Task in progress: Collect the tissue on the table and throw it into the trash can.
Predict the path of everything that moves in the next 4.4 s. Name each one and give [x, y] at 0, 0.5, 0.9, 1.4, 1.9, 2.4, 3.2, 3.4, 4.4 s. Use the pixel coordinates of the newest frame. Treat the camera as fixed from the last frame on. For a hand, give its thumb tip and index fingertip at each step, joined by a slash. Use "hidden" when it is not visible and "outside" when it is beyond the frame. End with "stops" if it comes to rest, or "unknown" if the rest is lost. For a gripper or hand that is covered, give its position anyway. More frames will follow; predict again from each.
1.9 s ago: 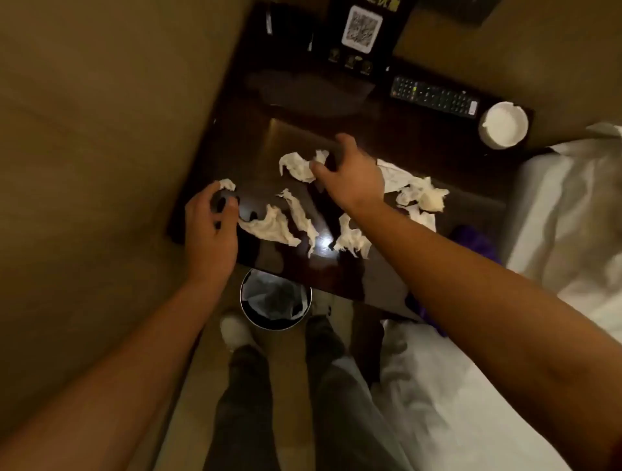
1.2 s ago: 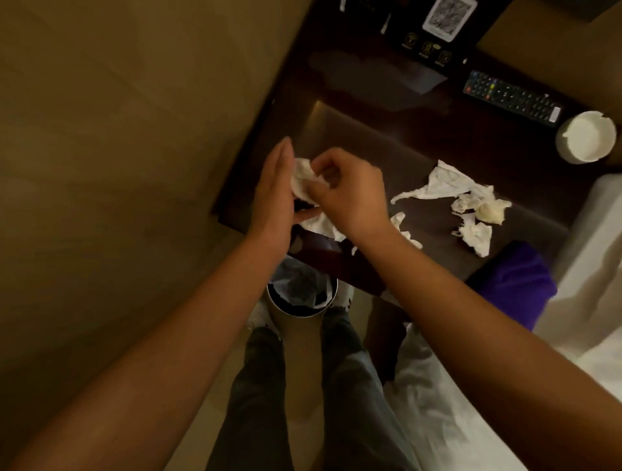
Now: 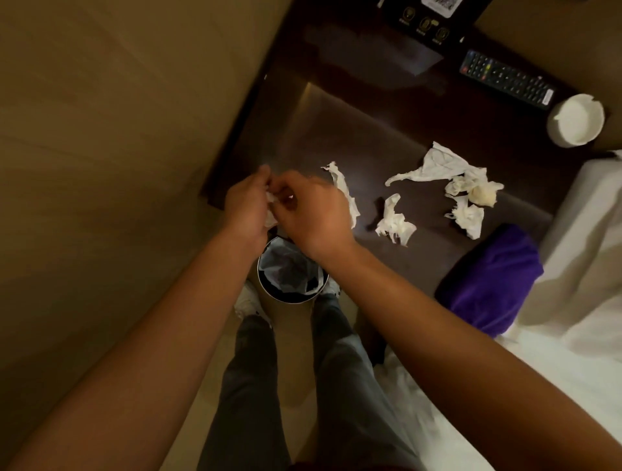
crumpled white tissue: [308, 201] [308, 201] [320, 201] [363, 192] hidden hidden hidden hidden hidden
twisted white tissue strip: [343, 191] [341, 221] [339, 245] hidden hidden hidden hidden hidden hidden
crumpled white tissue: [395, 222] [395, 222] [395, 222] [395, 222] [395, 222] [406, 226] [406, 205] [404, 201] [382, 193]
left hand: [265, 170]/[280, 177] [266, 185]/[274, 201] [273, 188]/[283, 200] [357, 163]/[395, 182] [371, 175]/[381, 187] [416, 242]/[407, 198] [404, 209]/[408, 200] [401, 206]/[414, 196] [381, 195]/[391, 191]
right hand: [275, 201]/[272, 189] [306, 206]/[333, 169] [340, 202]/[322, 190] [369, 198]/[358, 179] [385, 208]/[407, 174] [489, 197]/[513, 185] [463, 221]/[471, 215] [490, 199]/[504, 188] [458, 163]/[458, 160]

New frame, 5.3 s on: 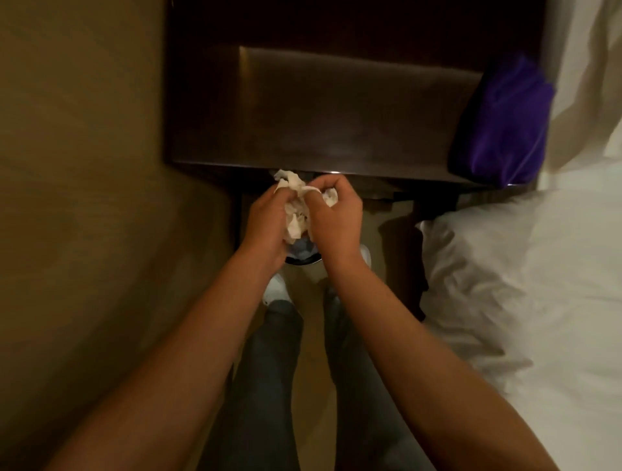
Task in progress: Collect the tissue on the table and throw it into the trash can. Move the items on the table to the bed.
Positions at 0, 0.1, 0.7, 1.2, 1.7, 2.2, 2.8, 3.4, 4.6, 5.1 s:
large white tissue: [300, 202] [298, 217] [295, 231] [295, 217] stops
left hand: [292, 195]/[302, 184] [292, 213]/[299, 205] [287, 225]/[298, 229] [286, 222]/[294, 230] [287, 225]/[293, 231] [302, 127]/[308, 116] outside outside outside outside
right hand: [309, 194]/[310, 191] [306, 215]/[305, 212] [302, 234]/[306, 230] [304, 228]/[311, 222] [313, 229]/[313, 228] [397, 167]/[404, 125] outside outside outside outside

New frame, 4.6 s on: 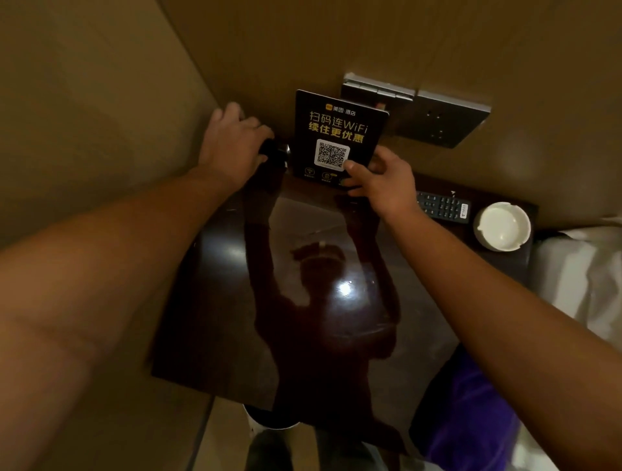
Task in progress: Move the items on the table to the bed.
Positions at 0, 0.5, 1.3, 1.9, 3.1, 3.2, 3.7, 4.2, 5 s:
black WiFi QR code sign: [336, 142] [324, 148] [481, 343] outside outside outside outside outside outside
small dark acrylic card stand: [274, 152] [260, 149] [364, 331] outside outside outside outside outside outside
left hand: [262, 157]/[265, 134] [247, 153]/[249, 133] [341, 339]/[365, 314] outside outside outside outside outside outside
right hand: [350, 165]/[359, 150] [353, 159]/[348, 160] [536, 467]/[501, 437] outside outside outside outside outside outside

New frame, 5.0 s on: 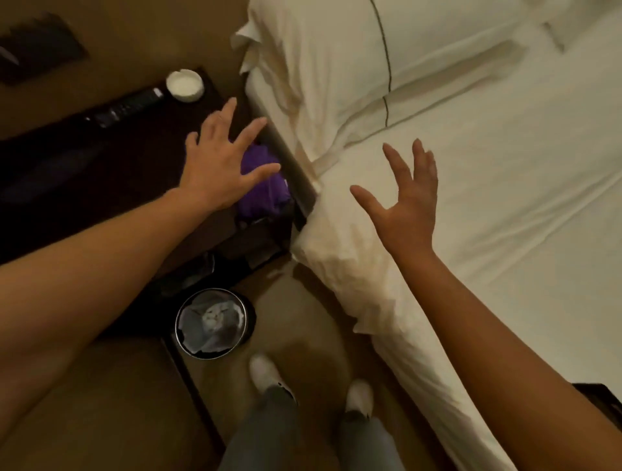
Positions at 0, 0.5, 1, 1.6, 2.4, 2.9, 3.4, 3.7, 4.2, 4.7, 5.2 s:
black remote control: [128, 107] [128, 107] [128, 107] [128, 107] [136, 106] [173, 130] [281, 173] [386, 219] [607, 346] outside outside
white round ashtray: [185, 85] [185, 85] [185, 85] [185, 85] [191, 75] [228, 99] [355, 172] [471, 239] outside outside outside
left hand: [275, 166]/[260, 118] [122, 119]/[96, 85] [122, 105]/[100, 85] [136, 115]/[119, 95] [132, 115]/[116, 96] [166, 142]/[152, 117] [270, 188]/[265, 157] [375, 235]/[376, 202] [606, 369]/[613, 334] outside outside
right hand: [355, 184]/[387, 145] [209, 114]/[225, 74] [174, 85]/[177, 51] [179, 102]/[170, 71] [186, 92]/[182, 61] [220, 120]/[224, 83] [339, 190]/[353, 152] [445, 252]/[464, 213] outside outside outside

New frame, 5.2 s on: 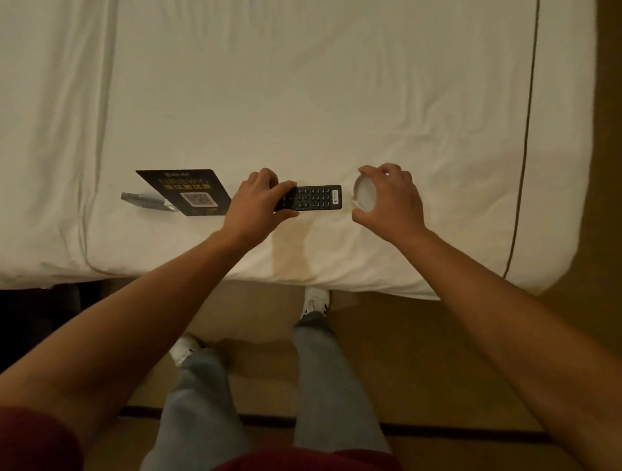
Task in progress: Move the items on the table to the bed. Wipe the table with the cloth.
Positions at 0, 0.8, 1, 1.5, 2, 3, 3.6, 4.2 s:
black remote control: [302, 198] [292, 206] [292, 209] [292, 210] [292, 210] hidden hidden hidden
white round ashtray: [369, 192] [349, 208] [346, 207] [319, 215] [275, 227] hidden hidden hidden
left hand: [293, 213]/[289, 185] [284, 217]/[282, 193] [284, 220]/[280, 196] [290, 204]/[287, 175] [124, 137]/[101, 102] outside outside outside
right hand: [354, 213]/[364, 171] [337, 227]/[349, 189] [335, 225]/[348, 187] [317, 184]/[342, 148] [137, 99]/[143, 53] outside outside outside

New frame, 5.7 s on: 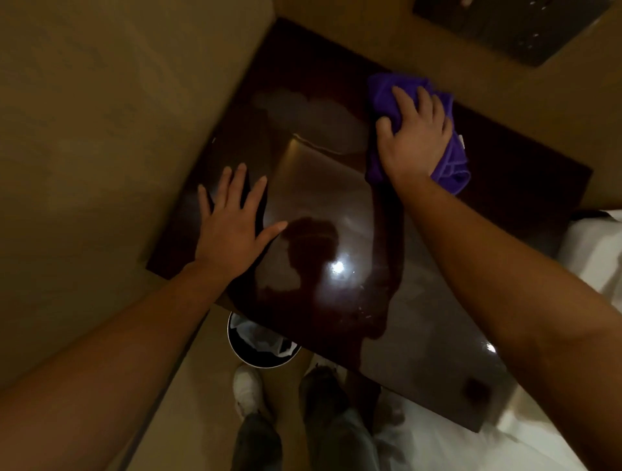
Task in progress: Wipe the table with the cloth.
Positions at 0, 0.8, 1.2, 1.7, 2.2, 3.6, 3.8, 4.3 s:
purple cloth: [418, 133] [397, 120] [356, 88] [290, 145] [316, 96] [308, 223] [406, 186] [302, 203]
left hand: [283, 221]/[259, 179] [243, 256]/[213, 203] [242, 254]/[212, 200] [243, 254]/[213, 201] [241, 284]/[195, 222] [241, 281]/[191, 220] [234, 271]/[192, 221] [217, 269]/[192, 223]
right hand: [385, 120]/[398, 90] [380, 104]/[393, 74] [318, 72]/[332, 43] [250, 166]/[240, 134] [309, 92]/[305, 51] [305, 233]/[289, 196] [409, 182]/[411, 147] [272, 230]/[257, 192]

